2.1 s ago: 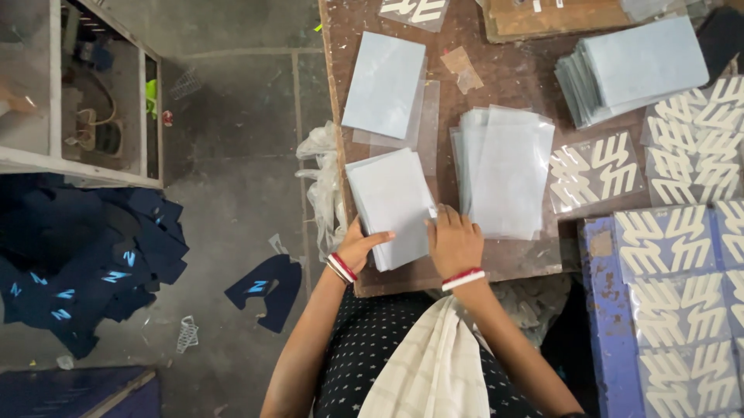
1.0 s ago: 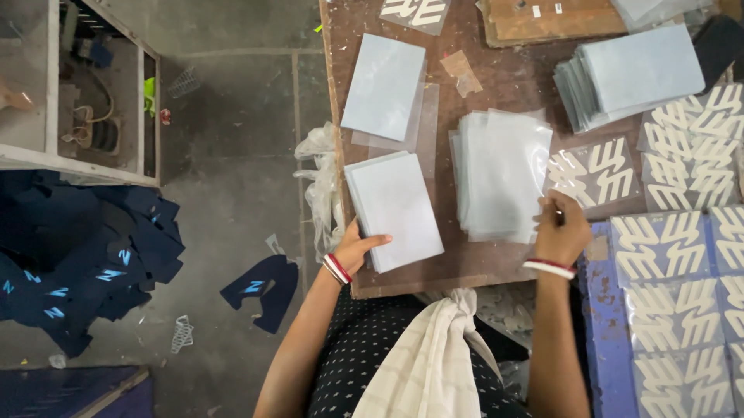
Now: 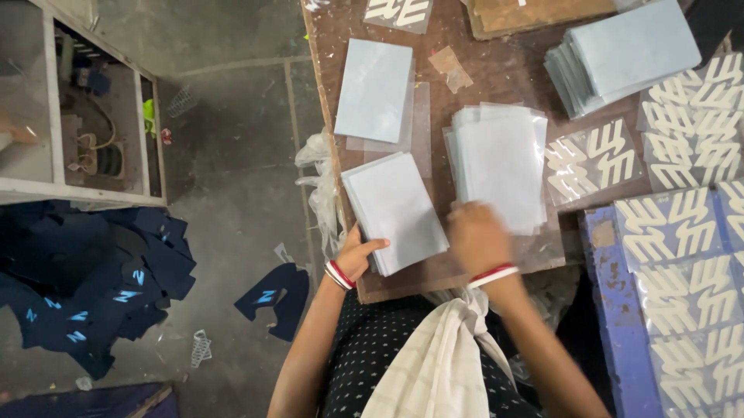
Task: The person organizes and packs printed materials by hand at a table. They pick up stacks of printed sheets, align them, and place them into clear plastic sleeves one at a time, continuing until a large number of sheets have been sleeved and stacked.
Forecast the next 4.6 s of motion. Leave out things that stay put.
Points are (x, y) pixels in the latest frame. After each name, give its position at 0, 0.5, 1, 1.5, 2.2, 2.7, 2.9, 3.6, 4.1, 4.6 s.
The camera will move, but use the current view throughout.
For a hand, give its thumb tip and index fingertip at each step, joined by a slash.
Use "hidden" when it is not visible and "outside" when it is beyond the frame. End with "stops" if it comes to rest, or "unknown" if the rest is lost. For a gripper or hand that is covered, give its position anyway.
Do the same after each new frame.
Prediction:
neat stack of clear plastic sheets: (393, 212) (389, 215) (391, 215) (393, 215) (392, 215) (381, 220) (379, 221) (387, 219) stops
clear plastic sheet: hidden (504, 166) (395, 206) hidden hidden hidden hidden hidden hidden hidden
clear plastic sheet: hidden hidden hidden hidden (506, 167) (383, 216) hidden hidden hidden hidden
right hand: (461, 216)/(468, 207) (523, 201)/(527, 187) (429, 197)/(431, 183) (536, 181)/(542, 176) (537, 197)/(540, 181) (404, 236)/(410, 218) (410, 225)/(422, 203) (502, 194)/(512, 177) (465, 213)/(465, 192) (411, 225)/(429, 202)

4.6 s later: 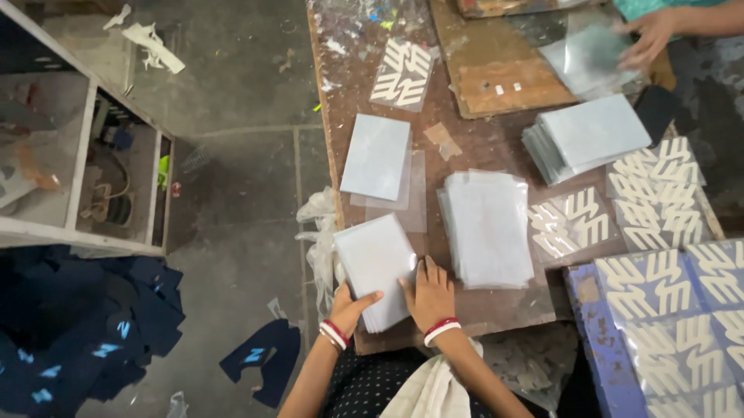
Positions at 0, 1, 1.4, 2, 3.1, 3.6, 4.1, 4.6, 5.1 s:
clear plastic sheet: hidden hidden hidden hidden hidden hidden (483, 223) (374, 264) hidden
left hand: (380, 294)/(371, 272) (379, 291)/(368, 273) (377, 295)/(366, 274) (370, 294)/(363, 274) (372, 291)/(364, 273) (374, 290)/(365, 274) (369, 293)/(363, 273) (370, 289)/(359, 269) (364, 289)/(358, 273)
right hand: (404, 281)/(422, 259) (436, 269)/(434, 258) (448, 267)/(450, 251) (514, 242)/(514, 234) (406, 278)/(409, 267) (464, 259)/(459, 238) (506, 239)/(510, 231) (402, 279)/(404, 263) (422, 276)/(431, 259)

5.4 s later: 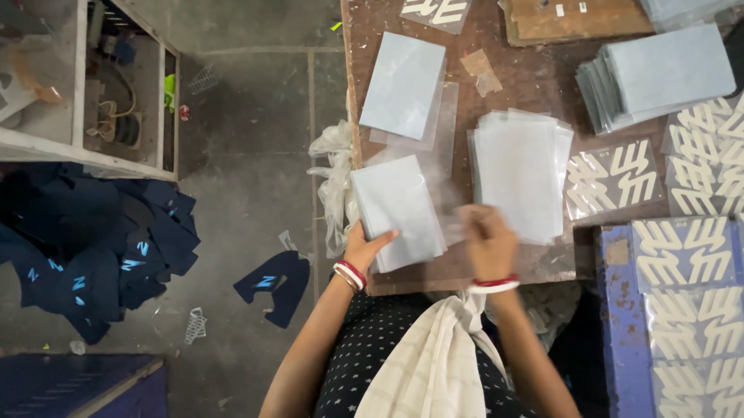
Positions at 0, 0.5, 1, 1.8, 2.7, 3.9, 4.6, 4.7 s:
right hand: (475, 219)/(475, 209) (455, 225)/(467, 207) (433, 215)/(439, 209) (539, 208)/(547, 194) (467, 220)/(475, 206) (440, 235)/(456, 217) (508, 207)/(514, 191) (535, 202)/(546, 189)

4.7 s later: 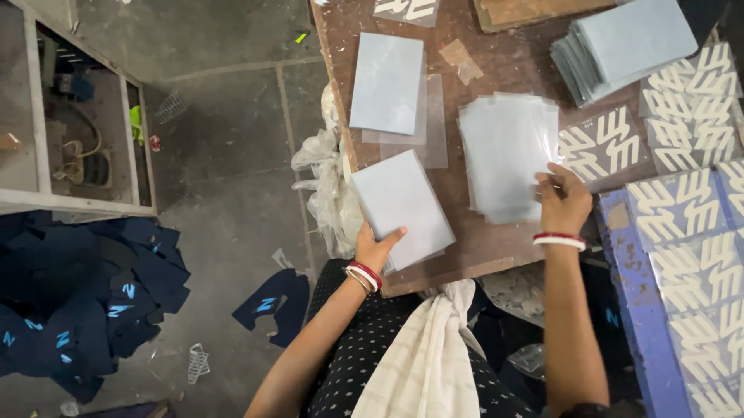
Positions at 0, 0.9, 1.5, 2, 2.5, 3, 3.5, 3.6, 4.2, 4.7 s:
clear plastic sheet: hidden hidden (527, 153) (483, 169) (399, 206) hidden hidden hidden hidden hidden
right hand: (538, 179)/(547, 166) (426, 223)/(444, 203) (546, 188)/(558, 171) (514, 190)/(516, 184) (429, 218)/(441, 204) (551, 178)/(557, 167) (429, 214)/(448, 196) (429, 213)/(447, 196) (461, 214)/(469, 201) (424, 225)/(436, 203)

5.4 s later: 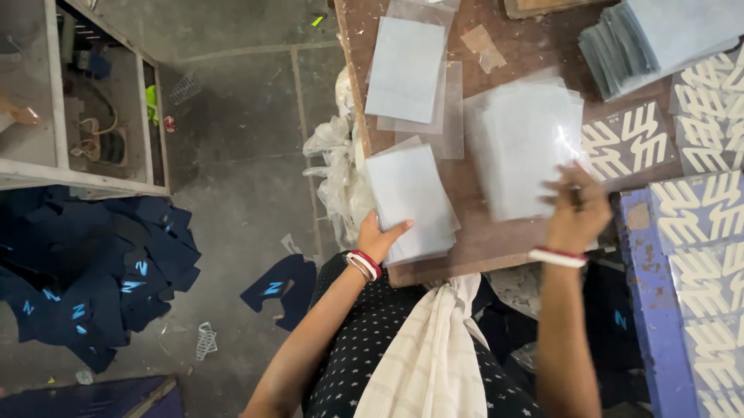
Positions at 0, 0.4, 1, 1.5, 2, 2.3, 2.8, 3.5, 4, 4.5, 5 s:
clear plastic sheet: hidden hidden (548, 149) (408, 194) hidden hidden hidden hidden hidden hidden hidden
right hand: (556, 180)/(562, 165) (458, 205)/(463, 185) (569, 176)/(580, 165) (454, 206)/(457, 187) (487, 197)/(495, 190) (436, 210)/(447, 195) (449, 211)/(460, 191) (508, 203)/(513, 193) (462, 212)/(462, 192) (506, 203)/(508, 193) (541, 186)/(549, 166)

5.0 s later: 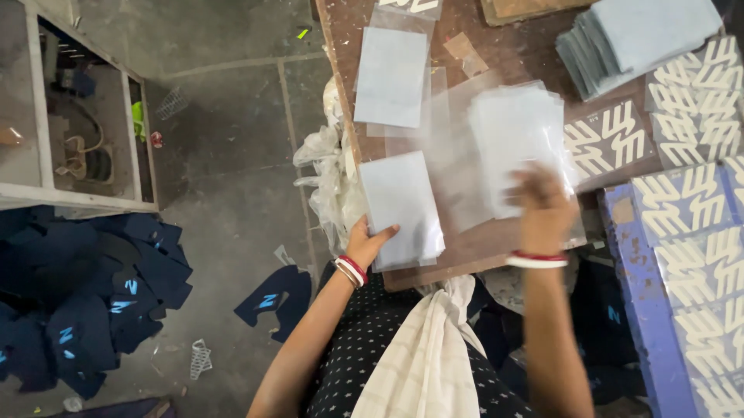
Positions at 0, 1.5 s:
left hand: (396, 227)/(389, 216) (382, 232)/(373, 221)
right hand: (520, 184)/(525, 164) (418, 128)/(439, 109)

